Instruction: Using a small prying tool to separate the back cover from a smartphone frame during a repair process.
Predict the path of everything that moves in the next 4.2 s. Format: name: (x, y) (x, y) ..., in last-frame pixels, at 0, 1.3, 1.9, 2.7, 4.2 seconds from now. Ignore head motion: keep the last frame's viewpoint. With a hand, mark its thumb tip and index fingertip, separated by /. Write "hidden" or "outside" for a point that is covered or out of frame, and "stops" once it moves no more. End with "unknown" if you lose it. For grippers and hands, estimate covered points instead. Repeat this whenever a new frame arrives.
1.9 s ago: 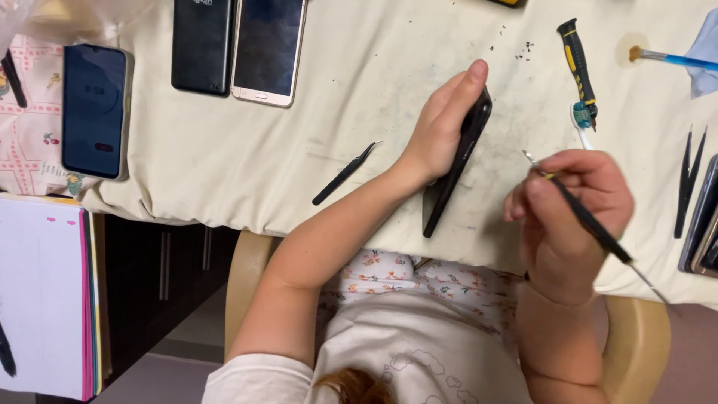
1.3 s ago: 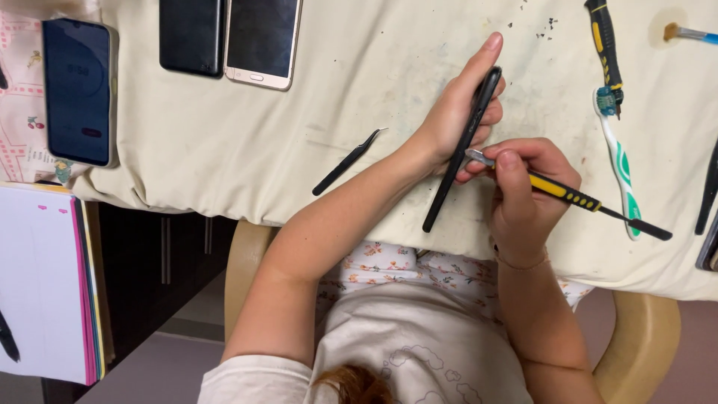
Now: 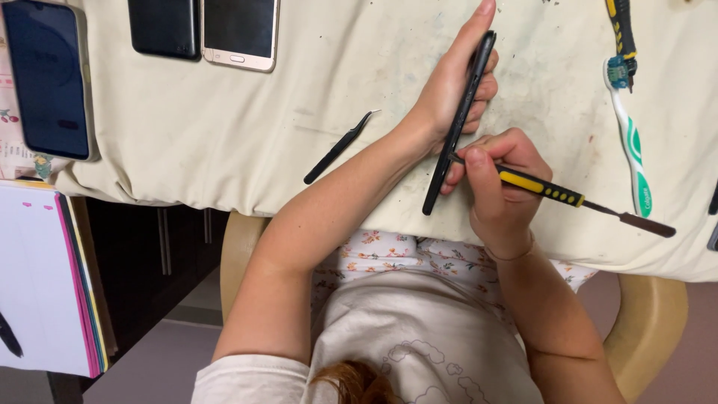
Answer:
black smartphone: (459, 123) (489, 120) (457, 98) (468, 102) (628, 91)
yellow and black metal prying tool: (543, 189) (580, 178) (542, 225) (517, 235) (674, 171)
left hand: (495, 3)/(465, 71) (493, 40)/(506, 44) (489, 28)/outside (516, 45)/(483, 8) (553, 108)/outside
right hand: (475, 148)/(472, 162) (511, 145)/(505, 168) (490, 184)/(491, 203) (470, 193)/(472, 205) (578, 139)/outside

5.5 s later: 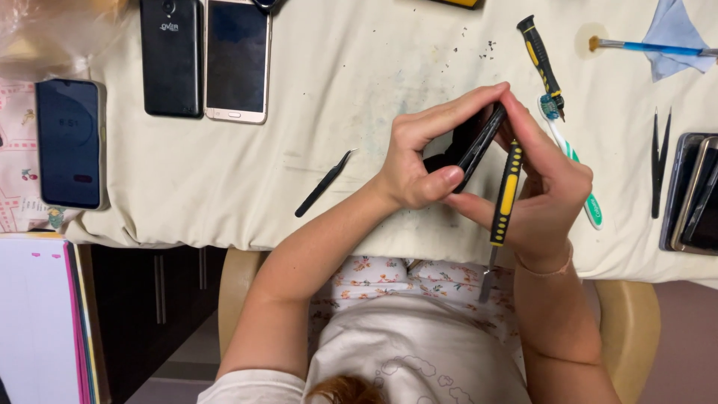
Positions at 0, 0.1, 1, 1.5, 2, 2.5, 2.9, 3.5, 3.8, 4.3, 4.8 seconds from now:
black smartphone: (469, 146) (462, 147) (469, 138) (444, 143) (471, 166) (473, 157) (447, 141) (444, 138) (446, 137) stops
yellow and black metal prying tool: (507, 195) (502, 195) (550, 193) (534, 210) (544, 196) (555, 186) (502, 210) (509, 210) (503, 219) (504, 232) (494, 225)
left hand: (462, 167)/(499, 88) (451, 168)/(487, 87) (446, 150)/(504, 91) (441, 191)/(475, 106) (498, 204)/(512, 118) (469, 194)/(516, 126) (495, 244)/(503, 125) (498, 243)/(507, 130) (489, 237)/(508, 132) (481, 200)/(509, 127) (487, 186)/(508, 132)
right hand: (444, 179)/(512, 99) (436, 178)/(504, 98) (519, 146)/(566, 89) (538, 167)/(542, 122) (525, 178)/(514, 150) (542, 172)/(526, 139) (500, 206)/(488, 192) (495, 204)/(484, 193) (484, 201)/(496, 243) (477, 198)/(505, 233) (477, 197)/(500, 233)

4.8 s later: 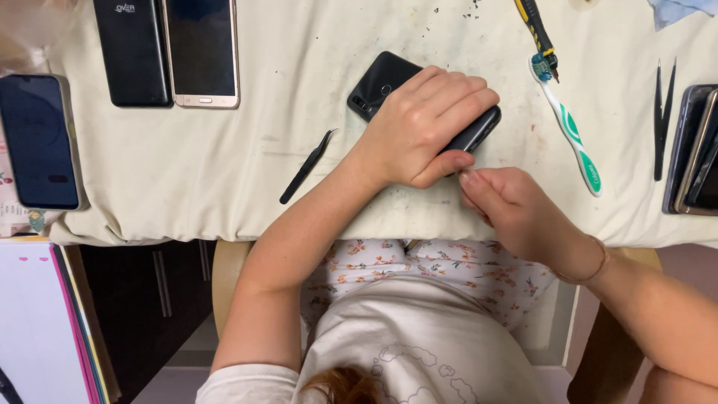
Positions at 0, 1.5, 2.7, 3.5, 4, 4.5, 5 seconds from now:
black smartphone: (424, 105) (425, 118) (417, 130) stops
yellow and black metal prying tool: (485, 202) (512, 194) (520, 187) (546, 173) (535, 184) (554, 172) (537, 182)
left hand: (470, 163)/(493, 102) (479, 184)/(506, 87) (469, 158)/(481, 109) (467, 163)/(479, 115) stops
right hand: (465, 174)/(492, 210) (498, 154)/(517, 200) (498, 161)/(486, 177) (503, 154)/(512, 173) (503, 156)/(516, 181) (493, 154)/(525, 175) (497, 156)/(522, 188)

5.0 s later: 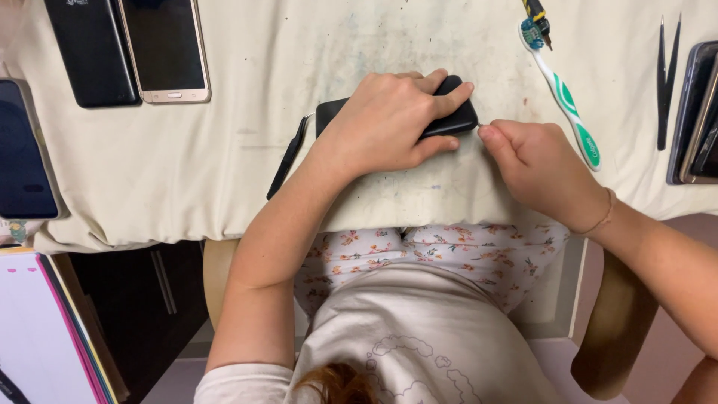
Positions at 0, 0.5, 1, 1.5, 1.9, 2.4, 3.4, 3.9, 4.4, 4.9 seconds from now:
black smartphone: (397, 113) (426, 118) (430, 136) (433, 129) (401, 82) (407, 74) (409, 86) (418, 92) (422, 101) (436, 111)
yellow and black metal prying tool: (530, 157) (545, 173) (537, 189) (538, 177) (561, 121) (468, 85) (476, 101) (497, 81) (498, 104) (546, 100)
left hand: (457, 145)/(465, 89) (478, 150)/(481, 62) (475, 189)/(484, 83) (486, 176)/(483, 77) (446, 137)/(421, 14) (429, 137)/outside (438, 138)/(434, 11) (444, 142)/(450, 31) (438, 151)/(451, 42) (399, 136)/(479, 71)
right hand: (487, 132)/(514, 165) (514, 147)/(494, 148) (486, 182)/(499, 212) (500, 165)/(505, 191) (473, 143)/(514, 65) (408, 114)/outside (422, 137)/(456, 5) (429, 127)/(464, 8) (427, 153)/(478, 30) (455, 115)/(503, 76)

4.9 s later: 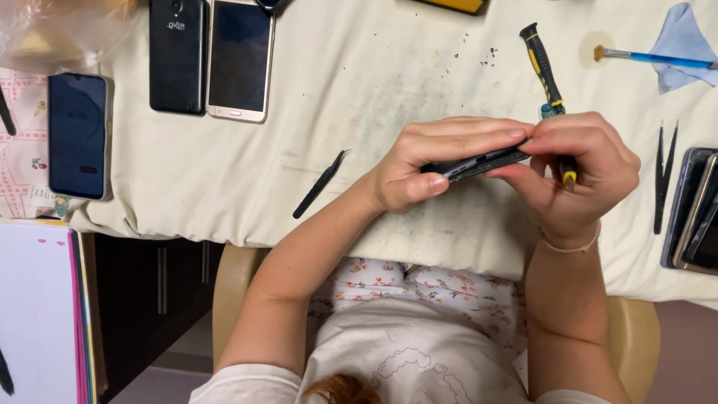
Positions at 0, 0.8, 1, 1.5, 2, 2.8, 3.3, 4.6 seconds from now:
black smartphone: (473, 164) (472, 151) (446, 160) (464, 148) (467, 155) (465, 153) (430, 103) (444, 173)
yellow and black metal prying tool: (568, 171) (564, 179) (537, 201) (548, 171) (551, 194) (563, 188) (567, 176) (511, 183)
left hand: (445, 179)/(516, 139) (436, 147)/(511, 134) (440, 111)/(489, 91) (439, 185)/(509, 122) (447, 163)/(506, 144) (449, 166)/(511, 138) (405, 90)/(453, 52) (437, 193)/(441, 135)
right hand: (487, 170)/(532, 145) (492, 167)/(517, 147) (470, 180)/(489, 169) (493, 160)/(510, 143) (480, 169)/(504, 156) (489, 161)/(512, 152) (520, 132)/(536, 139) (456, 174)/(456, 180)

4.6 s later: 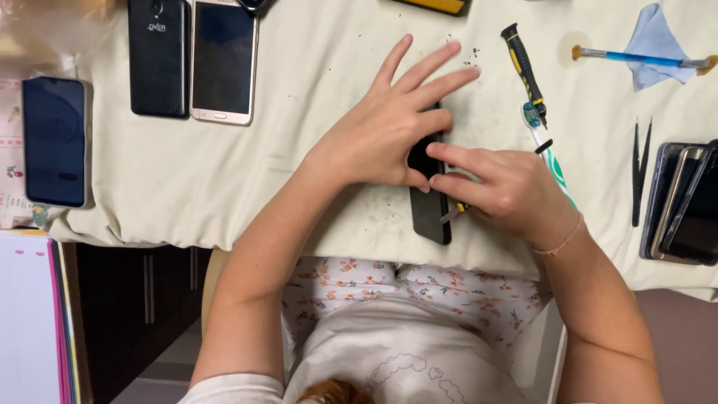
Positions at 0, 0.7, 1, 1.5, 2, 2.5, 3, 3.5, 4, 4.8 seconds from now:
black smartphone: (429, 174) (456, 126) (459, 128) (462, 129) (463, 130) (465, 133) (466, 130) (470, 131) (470, 130) (461, 146)
yellow and black metal prying tool: (494, 183) (533, 156) (543, 148) (561, 165) (559, 164) (557, 166) (521, 189) (509, 191) (503, 202) (505, 215)
left hand: (423, 193)/(425, 137) (439, 149)/(465, 121) (444, 150)/(460, 126) (444, 154)/(461, 130) (445, 155)/(462, 131) (452, 155)/(455, 113) (448, 145)/(459, 125) (459, 157)/(461, 124) (435, 135)/(462, 121) (457, 183)/(466, 140)
right hand: (440, 175)/(440, 180) (528, 137)/(515, 117) (533, 127)/(521, 107) (531, 138)/(513, 117) (521, 123)/(532, 143) (520, 127)/(529, 142) (474, 156)/(488, 169) (477, 152)/(487, 171) (454, 170)/(466, 181) (467, 189)/(470, 202)

